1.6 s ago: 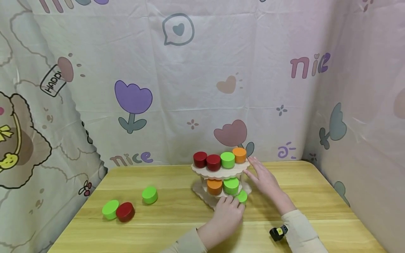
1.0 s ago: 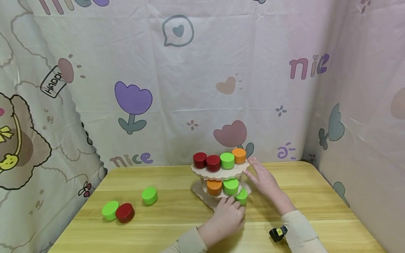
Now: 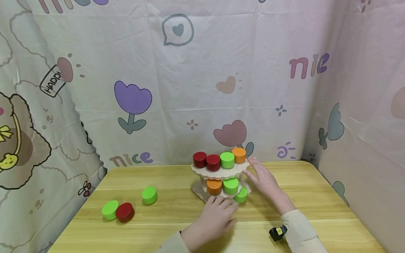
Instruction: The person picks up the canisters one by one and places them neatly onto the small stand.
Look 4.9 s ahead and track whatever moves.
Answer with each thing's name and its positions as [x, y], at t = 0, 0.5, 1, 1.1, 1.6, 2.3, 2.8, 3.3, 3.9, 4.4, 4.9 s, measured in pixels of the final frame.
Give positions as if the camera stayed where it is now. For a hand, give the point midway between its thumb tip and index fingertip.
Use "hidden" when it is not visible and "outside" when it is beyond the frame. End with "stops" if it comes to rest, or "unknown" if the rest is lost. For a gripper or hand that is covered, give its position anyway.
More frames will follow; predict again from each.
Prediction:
red round canister: [125, 212] [125, 212] [125, 212] [125, 212] [125, 212] [125, 212] [127, 211] [137, 210] [154, 208] [171, 208] [192, 207]
left hand: [234, 217] [213, 219] [189, 220] [181, 218] [142, 211] [119, 215] [123, 212] [132, 212] [151, 210] [169, 209] [191, 209]

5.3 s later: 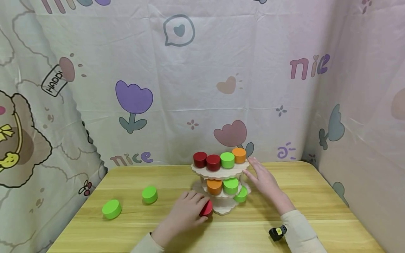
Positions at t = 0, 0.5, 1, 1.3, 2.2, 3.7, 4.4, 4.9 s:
red round canister: [206, 209] [217, 211] [221, 212] [222, 211] [228, 204] stops
left hand: [204, 210] [215, 213] [220, 214] [221, 214] [226, 208] [200, 213] [162, 212] [134, 209]

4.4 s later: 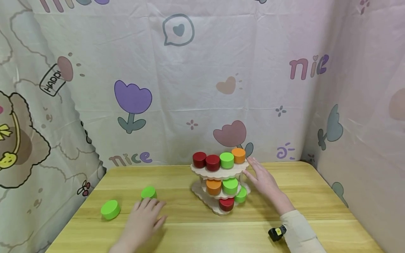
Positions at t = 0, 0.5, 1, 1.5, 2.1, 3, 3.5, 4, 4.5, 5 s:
green round canister: [111, 209] [111, 209] [111, 209] [112, 209] [112, 209] [120, 209] [133, 205] [151, 203] [169, 200] [187, 201]
left hand: [161, 212] [133, 209] [116, 210] [106, 210] [104, 209] [115, 209] [128, 206] [146, 204] [166, 202] [185, 202]

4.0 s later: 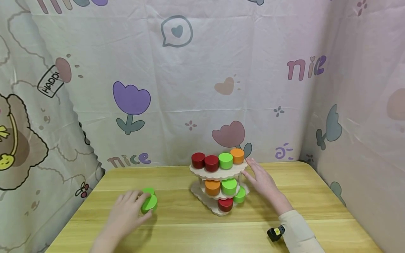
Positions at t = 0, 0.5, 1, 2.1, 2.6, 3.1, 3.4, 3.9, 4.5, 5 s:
green round canister: [149, 204] [168, 201] [186, 201] [208, 206] [211, 206] stops
left hand: [145, 205] [165, 203] [183, 203] [205, 208] [207, 208] [207, 207] [206, 206] [201, 208] [183, 204] [163, 199]

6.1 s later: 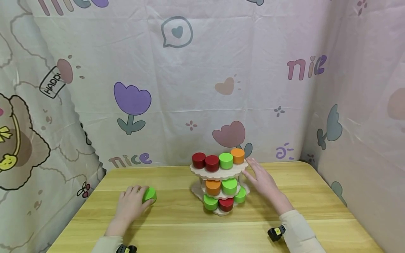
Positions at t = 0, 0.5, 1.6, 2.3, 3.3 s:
green round canister: [149, 195] [152, 194] [173, 192] [188, 193] [199, 194]
left hand: [145, 195] [148, 194] [170, 193] [186, 194] [196, 193]

